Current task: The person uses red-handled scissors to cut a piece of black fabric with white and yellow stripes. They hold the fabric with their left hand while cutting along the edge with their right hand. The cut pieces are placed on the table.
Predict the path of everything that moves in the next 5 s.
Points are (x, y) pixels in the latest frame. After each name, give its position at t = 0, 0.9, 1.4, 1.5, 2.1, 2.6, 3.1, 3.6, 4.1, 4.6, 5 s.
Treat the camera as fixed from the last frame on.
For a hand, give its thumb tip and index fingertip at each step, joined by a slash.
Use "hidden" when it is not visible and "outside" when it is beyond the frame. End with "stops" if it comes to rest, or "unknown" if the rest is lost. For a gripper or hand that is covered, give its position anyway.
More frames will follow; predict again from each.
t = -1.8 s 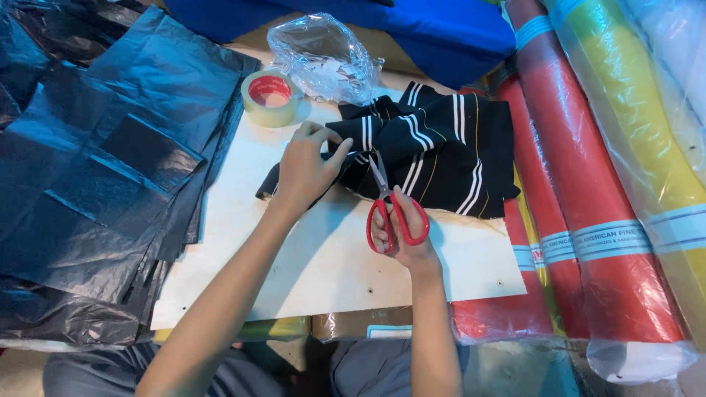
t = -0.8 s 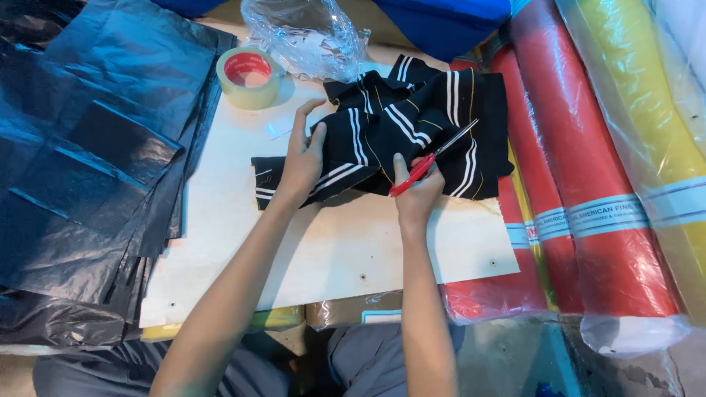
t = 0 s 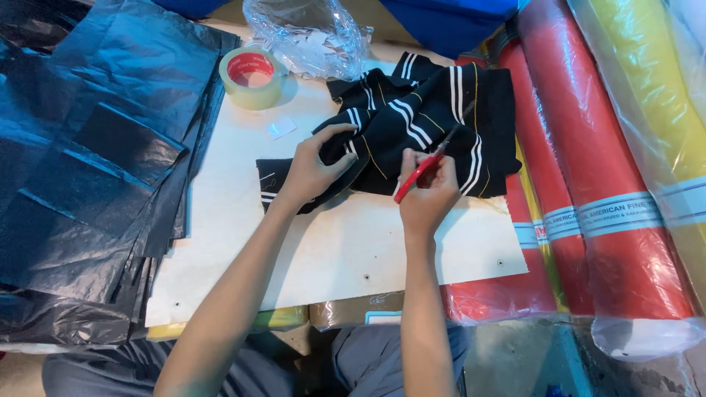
red-handled scissors: (435, 157) (407, 158) (400, 157) (399, 160) (380, 186) (380, 178) (378, 179) (377, 180) (376, 180) (376, 179) (384, 185)
left hand: (352, 154)/(356, 124) (347, 167)/(348, 152) (342, 168)/(344, 152) (339, 161)/(344, 148) (340, 148)/(343, 136) (341, 153)/(348, 143) (342, 155)/(348, 147) (342, 157)/(347, 148) (343, 157)/(348, 147) (343, 154)/(345, 146) (356, 175)/(354, 163)
right hand: (403, 151)/(418, 155) (384, 158)/(396, 160) (386, 156)/(385, 168) (387, 156)/(383, 172) (376, 185)/(369, 208) (374, 175)/(370, 198) (368, 180)/(368, 200) (366, 181)/(366, 201) (365, 181)/(368, 204) (364, 184)/(366, 206) (382, 179)/(375, 211)

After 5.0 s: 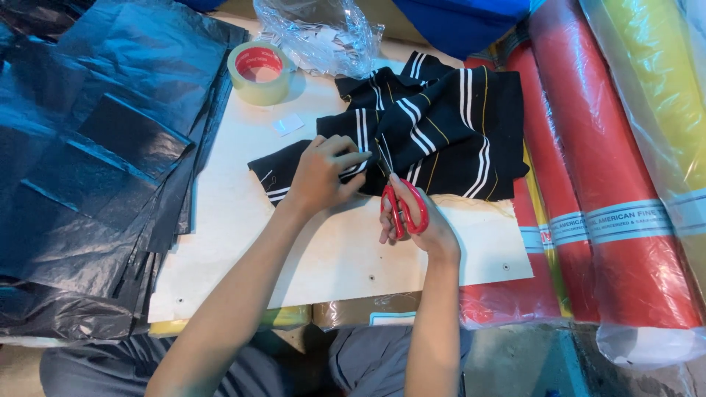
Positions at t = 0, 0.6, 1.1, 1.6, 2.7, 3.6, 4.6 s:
red-handled scissors: (395, 185) (414, 134) (425, 137) (424, 148) (423, 150) (392, 184) (381, 180)
left hand: (365, 174)/(363, 162) (378, 177)/(372, 172) (356, 138)/(350, 129) (335, 115)/(335, 97) (334, 138)/(340, 110) (349, 139)/(352, 129) (350, 144)/(357, 135)
right hand: (393, 179)/(385, 211) (385, 133)/(399, 153) (393, 148)/(408, 141) (390, 154)/(401, 155) (381, 146)/(398, 145) (390, 180)/(382, 212) (372, 174)/(369, 204)

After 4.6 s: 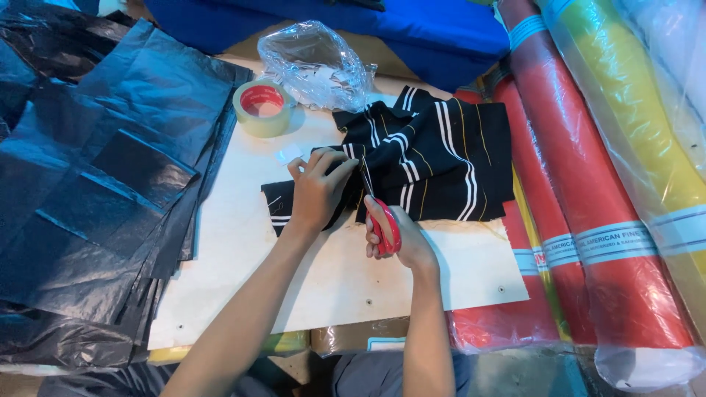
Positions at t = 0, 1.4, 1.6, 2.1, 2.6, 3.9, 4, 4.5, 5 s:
left hand: (345, 172)/(351, 163) (352, 182)/(361, 177) (351, 182)/(362, 177) (351, 181)/(361, 177) (348, 178)/(356, 171) (344, 176)/(350, 165) (347, 177)/(354, 167) (350, 179)/(360, 175) (348, 179)/(357, 174)

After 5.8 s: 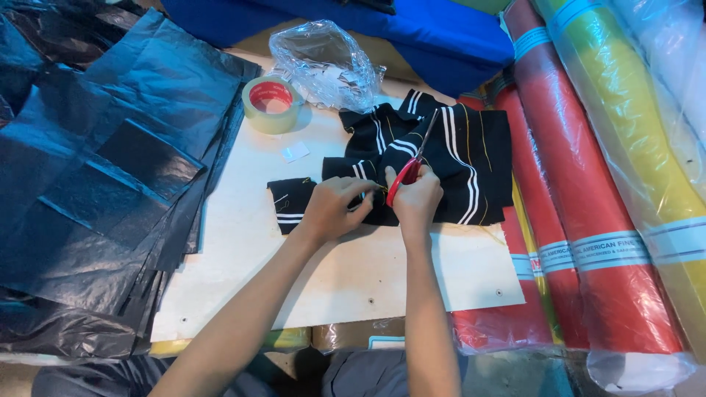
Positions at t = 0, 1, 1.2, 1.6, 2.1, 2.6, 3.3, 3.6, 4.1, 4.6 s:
red-handled scissors: (416, 159) (401, 163) (405, 170) (406, 173) (412, 167) (388, 161) (404, 175) (427, 183) (431, 187) (422, 202)
black striped fabric: (405, 164) (403, 161) (405, 162) (404, 163) (394, 153) (397, 160) (399, 161) (397, 165) (398, 162) (395, 157)
left hand: (374, 194)/(376, 191) (362, 157)/(340, 133) (358, 160)/(328, 134) (354, 151)/(348, 151) (325, 119)/(311, 96) (318, 154)/(326, 118) (364, 177)/(370, 157) (362, 181)/(366, 162) (382, 183)/(393, 170) (372, 186)/(377, 179)
right hand: (388, 169)/(402, 177) (367, 169)/(382, 170) (367, 166)/(388, 166) (375, 166)/(388, 164) (382, 165)/(387, 178) (376, 171)/(380, 163) (382, 187)/(395, 179) (400, 193)/(411, 190) (422, 168)/(408, 170) (428, 191)/(409, 206)

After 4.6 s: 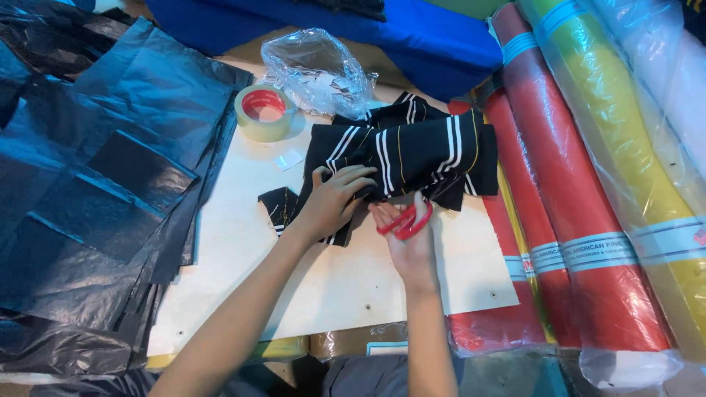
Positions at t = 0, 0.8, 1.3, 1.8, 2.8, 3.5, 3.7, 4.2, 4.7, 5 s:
red-handled scissors: (416, 207) (416, 186) (386, 197) (405, 204) (385, 215) (391, 222) (386, 220) (381, 221) stops
left hand: (366, 193)/(371, 185) (342, 181)/(314, 155) (336, 179)/(335, 169) (342, 196)/(348, 183) (366, 200)/(368, 192) (356, 204)/(357, 187) (342, 184)/(346, 173) (349, 187)/(354, 174) (352, 193)/(356, 189) (350, 195)/(358, 191)
right hand: (421, 197)/(403, 212) (397, 184)/(404, 185) (379, 206)/(387, 204) (382, 201)/(391, 212) (391, 200)/(369, 225) (385, 221)/(379, 250) (379, 221)/(377, 249) (375, 222)/(363, 251) (370, 214)/(359, 244) (370, 220)/(364, 249)

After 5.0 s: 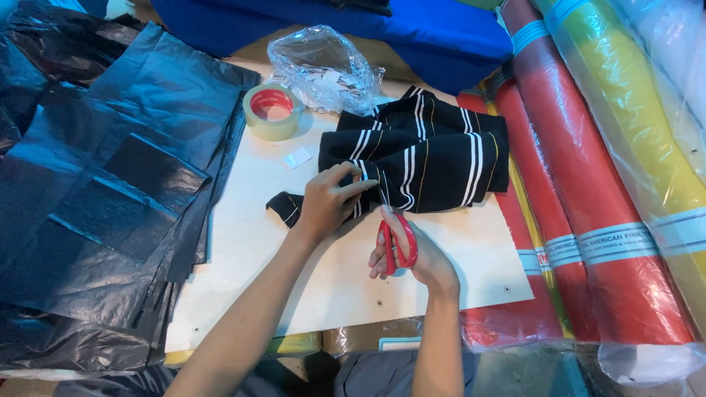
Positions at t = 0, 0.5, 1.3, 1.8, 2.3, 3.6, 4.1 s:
left hand: (359, 189)/(367, 185) (365, 194)/(373, 187) (369, 197)/(375, 189) (370, 195)/(374, 185) (372, 195)/(374, 185) (367, 191)/(371, 184) (376, 201)/(378, 191)
right hand: (380, 213)/(374, 243) (381, 206)/(371, 234) (391, 218)/(367, 228) (394, 217)/(365, 229) (394, 213)/(369, 230) (396, 210)/(368, 231) (386, 213)/(371, 237)

